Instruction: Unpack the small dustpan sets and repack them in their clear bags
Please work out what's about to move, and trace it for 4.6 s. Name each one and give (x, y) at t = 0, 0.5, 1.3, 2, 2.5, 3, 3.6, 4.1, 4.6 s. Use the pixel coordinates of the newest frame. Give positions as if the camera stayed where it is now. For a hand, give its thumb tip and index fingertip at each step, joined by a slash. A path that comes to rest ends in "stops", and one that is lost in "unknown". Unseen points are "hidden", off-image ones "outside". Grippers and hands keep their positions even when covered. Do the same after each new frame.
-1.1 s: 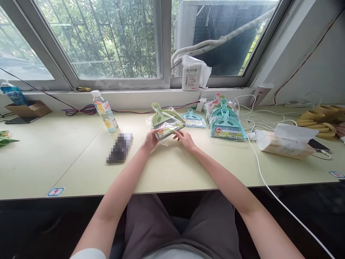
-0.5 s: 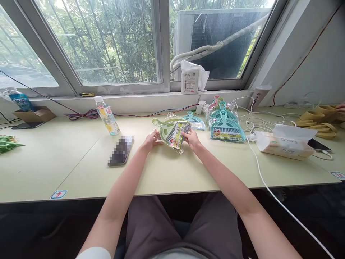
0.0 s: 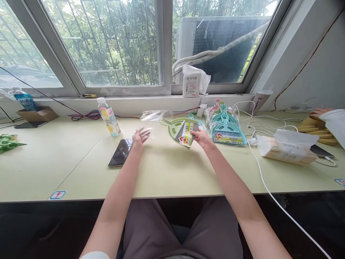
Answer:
light green dustpan: (182, 129) (178, 131) (167, 140) (175, 146) (174, 153) (160, 149) (161, 149) (160, 148) (163, 150)
small green brush with grey bristles: (182, 130) (179, 132) (168, 140) (175, 146) (175, 152) (187, 151) (188, 149) (190, 149) (193, 151)
clear plastic bag: (153, 121) (138, 131) (142, 129) stops
colourful paper label card: (188, 134) (184, 137) (193, 143) (213, 149) stops
left hand: (140, 128)/(146, 128) (147, 131)/(155, 131) (157, 131)/(160, 134) (167, 134)/(169, 139) (172, 138)/(172, 142) (156, 135)/(156, 136) (154, 137)/(154, 139) (154, 138)/(153, 139) (150, 133)/(151, 137)
right hand: (188, 132)/(190, 128) (188, 134)/(190, 130) (194, 142)/(193, 136) (186, 134)/(186, 134) (178, 138)/(179, 145) (186, 134)/(187, 142) (188, 137)/(190, 141) (191, 136)/(192, 140) (210, 124)/(204, 129)

